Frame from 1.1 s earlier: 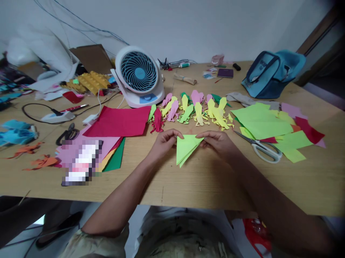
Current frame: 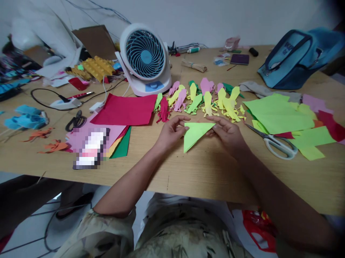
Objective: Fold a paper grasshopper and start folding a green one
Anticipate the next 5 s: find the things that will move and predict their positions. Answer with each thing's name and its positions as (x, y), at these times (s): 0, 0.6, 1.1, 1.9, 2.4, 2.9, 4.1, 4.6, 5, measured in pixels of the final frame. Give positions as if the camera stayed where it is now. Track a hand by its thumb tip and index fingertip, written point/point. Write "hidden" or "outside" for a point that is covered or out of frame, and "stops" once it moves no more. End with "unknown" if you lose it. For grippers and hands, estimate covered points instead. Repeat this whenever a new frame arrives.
folded lime-green paper triangle: (195, 133) (193, 127) stops
left hand: (189, 128)/(190, 120) (186, 124)/(182, 112) (191, 124)/(186, 130) (192, 124)/(185, 131) (188, 120)/(184, 131) (188, 121)/(186, 127) (184, 124)/(189, 119) (183, 124)/(184, 122) (182, 122)/(182, 121)
right hand: (210, 125)/(206, 119) (184, 142)/(186, 150) (183, 143)/(186, 148) (183, 145)/(187, 148) (181, 147)/(187, 150) (182, 148)/(186, 151) (185, 147)/(188, 152) (184, 148)/(187, 152) (182, 148)/(187, 152)

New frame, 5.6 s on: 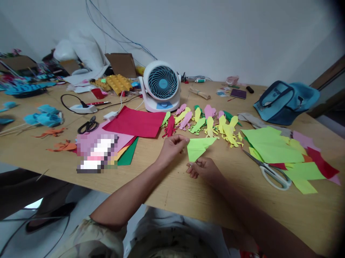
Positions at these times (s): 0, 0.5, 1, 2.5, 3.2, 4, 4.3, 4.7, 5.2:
folded lime-green paper triangle: (197, 147) (199, 146) (198, 142) (198, 144) (203, 148) (203, 151) (205, 150) stops
left hand: (191, 140)/(188, 143) (199, 147)/(190, 150) (200, 150)/(189, 153) (201, 150)/(191, 155) (204, 157)/(193, 160) (203, 150)/(195, 154) (202, 149)/(196, 151) stops
right hand: (185, 164)/(189, 169) (186, 162)/(190, 168) (201, 151)/(196, 160) (192, 155)/(194, 163) (203, 148)/(201, 147) (199, 150)/(199, 150) (199, 150)/(200, 148) (200, 150)/(202, 150) (205, 148)/(206, 149)

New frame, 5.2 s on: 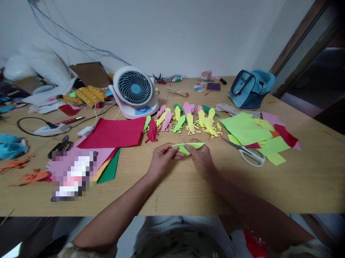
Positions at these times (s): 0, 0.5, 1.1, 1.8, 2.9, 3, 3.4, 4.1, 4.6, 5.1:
folded lime-green paper triangle: (187, 148) (185, 146) (185, 157) (179, 171) (181, 161) (182, 159) (189, 151) (190, 151) (191, 163) (189, 170)
left hand: (181, 147)/(179, 151) (179, 146)/(176, 149) (181, 150)/(177, 157) (181, 158)/(180, 162) (181, 154)/(174, 159) (180, 153)/(175, 158) (176, 149)/(173, 155) (177, 150)/(172, 157) (178, 166)/(171, 174) (173, 171)/(168, 175)
right hand: (184, 145)/(186, 146) (190, 141)/(190, 143) (195, 141)/(193, 141) (181, 161)/(189, 165) (182, 155)/(187, 159) (184, 152)/(189, 157) (191, 144)/(198, 150) (191, 143)/(198, 149) (193, 157)/(196, 160) (197, 173)/(189, 167)

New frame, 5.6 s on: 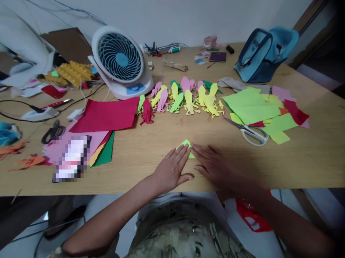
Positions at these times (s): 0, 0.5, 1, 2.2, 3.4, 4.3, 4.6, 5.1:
folded lime-green paper triangle: (187, 150) (191, 152) (191, 150) (192, 151) (194, 152) (191, 141) (189, 138) (187, 151)
left hand: (195, 180)/(191, 152) (199, 165)/(193, 149) (202, 173)/(197, 147) (204, 173)/(197, 146) (201, 166)/(193, 143) (183, 138)/(180, 136) (177, 135)/(174, 139) (177, 142)/(176, 143)
right hand: (197, 165)/(190, 150) (203, 169)/(197, 152) (208, 171)/(205, 153) (202, 153)/(195, 143) (200, 159)/(199, 148) (187, 139)/(193, 139) (187, 136)/(195, 137) (190, 140)/(185, 141)

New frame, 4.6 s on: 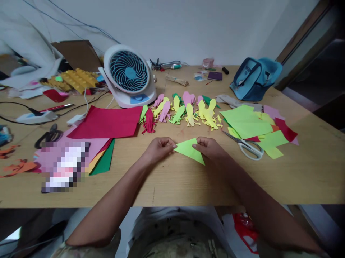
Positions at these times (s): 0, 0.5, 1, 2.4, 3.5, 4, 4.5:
folded lime-green paper triangle: (191, 150) (189, 163) (188, 167) (194, 173) (196, 173) (194, 171) (193, 171)
left hand: (179, 146)/(175, 150) (179, 153)/(177, 155) (175, 153)/(177, 156) (189, 168)/(189, 166) (190, 166)/(188, 165) (179, 161)/(176, 163) (177, 160)/(175, 162)
right hand: (189, 148)/(196, 149) (191, 152)/(186, 152) (186, 161)/(185, 160) (200, 163)/(200, 163) (193, 171)/(194, 165) (195, 167)/(198, 168) (195, 163)/(198, 165)

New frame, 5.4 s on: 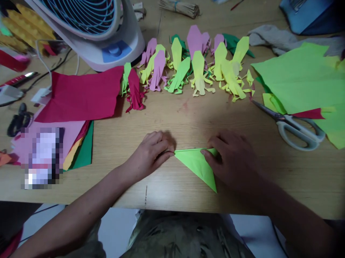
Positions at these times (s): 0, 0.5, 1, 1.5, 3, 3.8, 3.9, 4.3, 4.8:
left hand: (174, 154)/(172, 152) (183, 187)/(192, 167) (186, 192)/(190, 168) (185, 190)/(189, 168) (199, 198)/(194, 160) (207, 203)/(201, 162) (207, 202)/(199, 163) (203, 195)/(193, 158) (197, 187)/(187, 156)
right hand: (206, 151)/(209, 151) (207, 151)/(209, 151) (207, 150)/(209, 151) (207, 150)/(210, 151) (211, 148)/(212, 151) (221, 165)/(213, 158) (208, 181)/(201, 167) (202, 187)/(197, 165) (203, 185)/(197, 165)

